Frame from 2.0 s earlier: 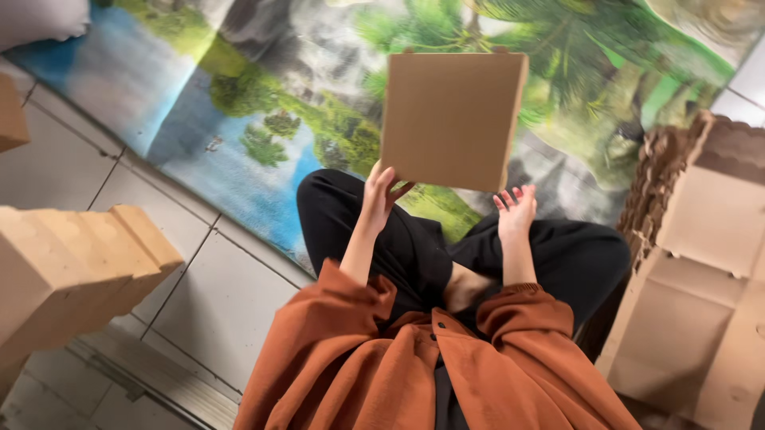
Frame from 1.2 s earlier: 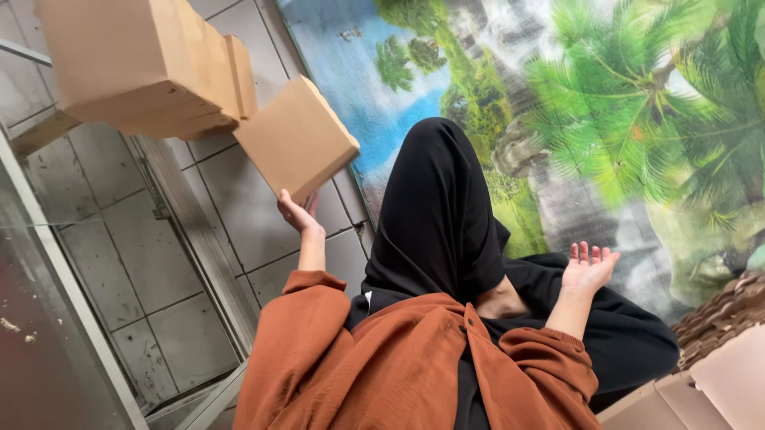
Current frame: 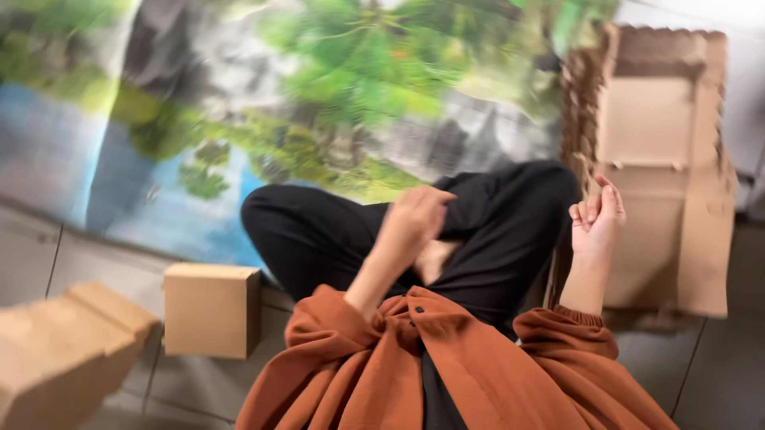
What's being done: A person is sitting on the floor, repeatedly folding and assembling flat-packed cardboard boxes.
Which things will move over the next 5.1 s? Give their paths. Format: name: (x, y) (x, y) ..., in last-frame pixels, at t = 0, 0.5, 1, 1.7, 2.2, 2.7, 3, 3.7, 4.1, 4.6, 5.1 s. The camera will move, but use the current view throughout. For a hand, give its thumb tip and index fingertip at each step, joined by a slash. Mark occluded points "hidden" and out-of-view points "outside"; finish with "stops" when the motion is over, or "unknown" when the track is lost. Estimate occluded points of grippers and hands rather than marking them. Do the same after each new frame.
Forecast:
scalloped cardboard box blank: (651, 173) (665, 159) (650, 156) (635, 172) (534, 127) (363, 39) (355, 43) (360, 50) stops
left hand: (440, 207)/(451, 198) (573, 285)/(577, 281) (576, 257)/(566, 241) (573, 209)/(586, 176) (454, 172)/(451, 127) (323, 122)/(313, 106) (322, 126)/(313, 113) (332, 145)/(311, 146) (366, 179)/(365, 149) (364, 187)/(358, 150) (376, 186)/(359, 149)
right hand: (607, 187)/(595, 177) (586, 252)/(605, 250) (627, 248)/(626, 239) (677, 266)/(717, 283) (597, 185)/(623, 175) (450, 92)/(458, 70) (447, 128)/(439, 119) (427, 165)/(416, 137) (426, 167)/(414, 139) (416, 169)/(413, 145) (412, 165)/(407, 132)

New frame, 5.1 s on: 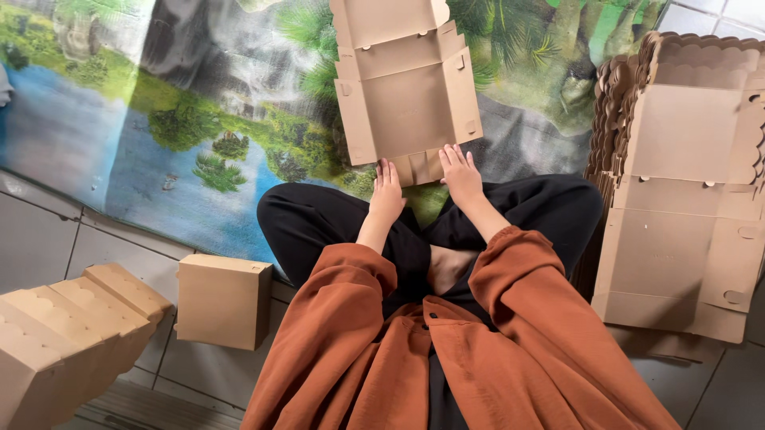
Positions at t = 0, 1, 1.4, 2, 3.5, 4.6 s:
scalloped cardboard box blank: (400, 60) (411, 85) (413, 85) (411, 90) (397, 96) (393, 116)
left hand: (405, 202)/(390, 164) (418, 202)/(423, 175) (422, 203)/(424, 168) (381, 177)/(381, 155) (363, 164)/(378, 163) (433, 187)/(432, 160)
right hand: (444, 184)/(442, 150) (431, 176)/(415, 160) (450, 192)/(443, 150) (449, 185)/(433, 157) (431, 181)/(413, 156) (464, 151)/(464, 144)

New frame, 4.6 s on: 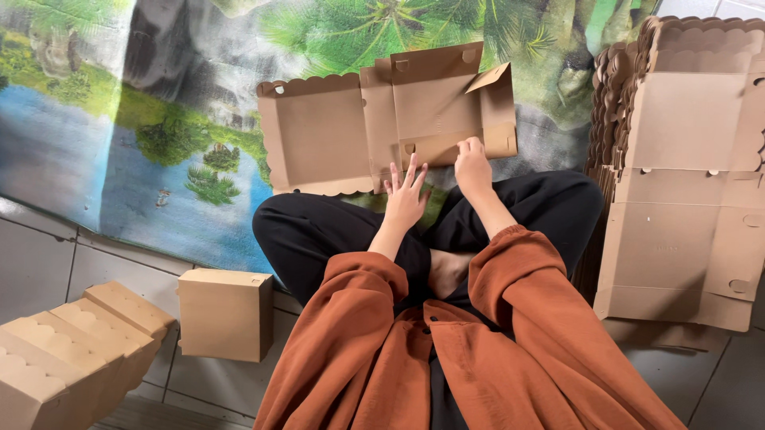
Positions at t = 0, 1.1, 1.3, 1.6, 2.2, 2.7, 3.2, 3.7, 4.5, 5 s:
scalloped cardboard box blank: (385, 122) (384, 121) (385, 123) (385, 127) (422, 122) (423, 117) (423, 115) (422, 114) (439, 90) (461, 80)
left hand: (430, 193)/(427, 166) (422, 197)/(412, 169) (426, 197)/(413, 168) (401, 191)/(406, 172) (401, 188)/(407, 169) (400, 188)/(414, 165) (406, 196)/(416, 164) (405, 197)/(413, 164) (386, 186)/(395, 164) (386, 195)/(381, 165)
right hand: (460, 154)/(460, 147) (485, 177)/(473, 152) (477, 176)/(470, 158) (439, 165)/(431, 173) (470, 187)/(464, 181) (436, 191)/(420, 161) (433, 187)/(418, 163) (433, 188)/(426, 166) (465, 162)/(451, 133) (439, 196)/(428, 186)

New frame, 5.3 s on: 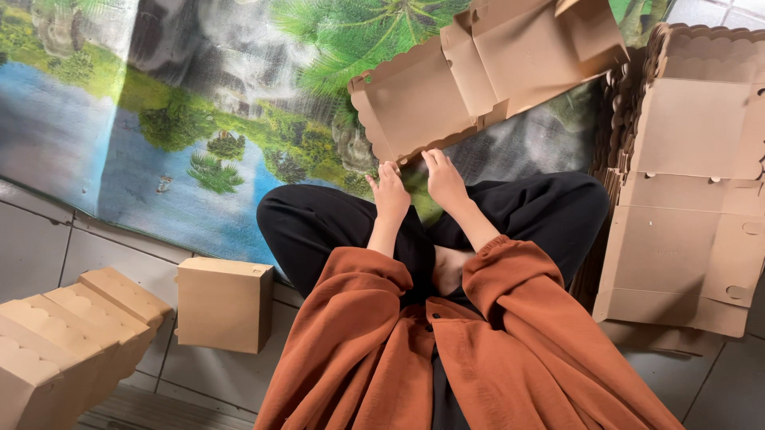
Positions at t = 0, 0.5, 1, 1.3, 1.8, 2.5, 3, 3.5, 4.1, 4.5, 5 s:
scalloped cardboard box blank: (475, 72) (474, 70) (476, 68) (476, 70) (478, 70) (476, 76) (429, 56) (436, 49) stops
left hand: (393, 187)/(395, 170) (403, 186)/(410, 157) (404, 190)/(408, 157) (406, 192)/(409, 158) (406, 194)/(411, 160) (423, 186)/(418, 184) (438, 181)/(443, 176) (415, 186)/(425, 171) (414, 184)/(426, 169) (413, 184)/(424, 169) (394, 182)/(395, 160)
right hand: (438, 173)/(425, 154) (433, 179)/(412, 155) (472, 161)/(455, 127) (469, 162)/(456, 127) (444, 175)/(436, 148) (426, 173)/(441, 172) (471, 147)/(472, 143) (470, 185)/(467, 165) stops

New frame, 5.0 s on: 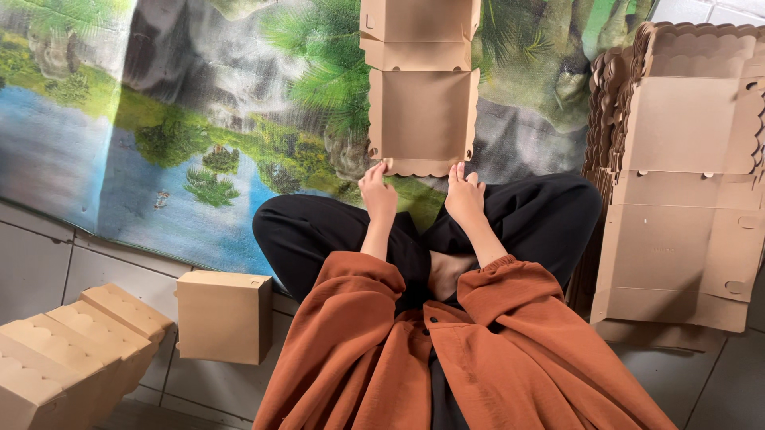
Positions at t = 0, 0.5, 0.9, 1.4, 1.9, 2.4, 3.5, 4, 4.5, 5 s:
scalloped cardboard box blank: (422, 57) (424, 59) (424, 61) (427, 75) (420, 80) (413, 67) (415, 73) (420, 79) (387, 102) (381, 143)
left hand: (386, 189)/(385, 167) (389, 186)/(388, 166) (391, 197)/(386, 167) (401, 189)/(396, 183) (420, 185)/(428, 169) (429, 191)/(430, 164) (389, 183)/(390, 164) (401, 189)/(400, 190) (443, 206)/(442, 206) (397, 185)/(401, 173)
right hand: (458, 193)/(455, 167) (456, 190)/(456, 168) (451, 172)/(450, 171) (465, 179)/(462, 180) (461, 166)/(472, 160) (447, 173)/(430, 160) (459, 196)/(450, 160) (429, 184)/(449, 181) (459, 183)/(474, 161) (508, 146)/(512, 128)

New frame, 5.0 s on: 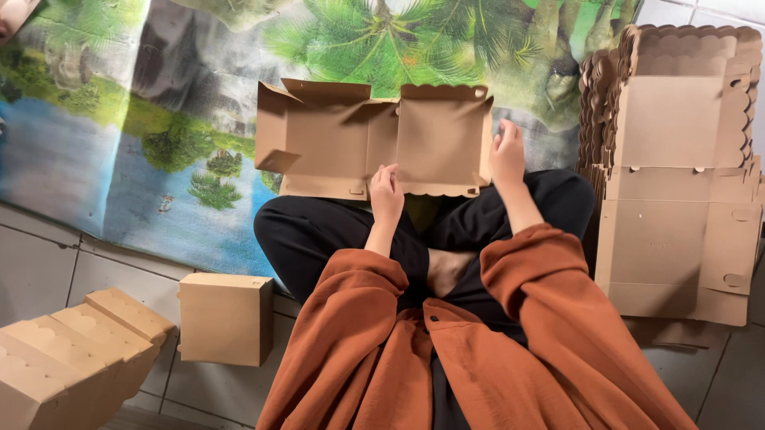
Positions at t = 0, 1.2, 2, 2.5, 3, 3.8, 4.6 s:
scalloped cardboard box blank: (378, 140) (377, 127) (376, 128) (378, 129) (413, 108) (406, 105) (419, 107)
left hand: (394, 180)/(397, 169) (400, 191)/(413, 158) (403, 191)/(411, 158) (407, 196)/(417, 160) (402, 191)/(414, 174) (387, 199)/(390, 167) (405, 202)/(416, 178)
right hand: (500, 139)/(502, 122) (435, 183)/(416, 158) (470, 172)/(463, 149) (452, 157)/(454, 140) (480, 151)/(472, 141) (431, 157)/(431, 151) (445, 154)/(434, 139)

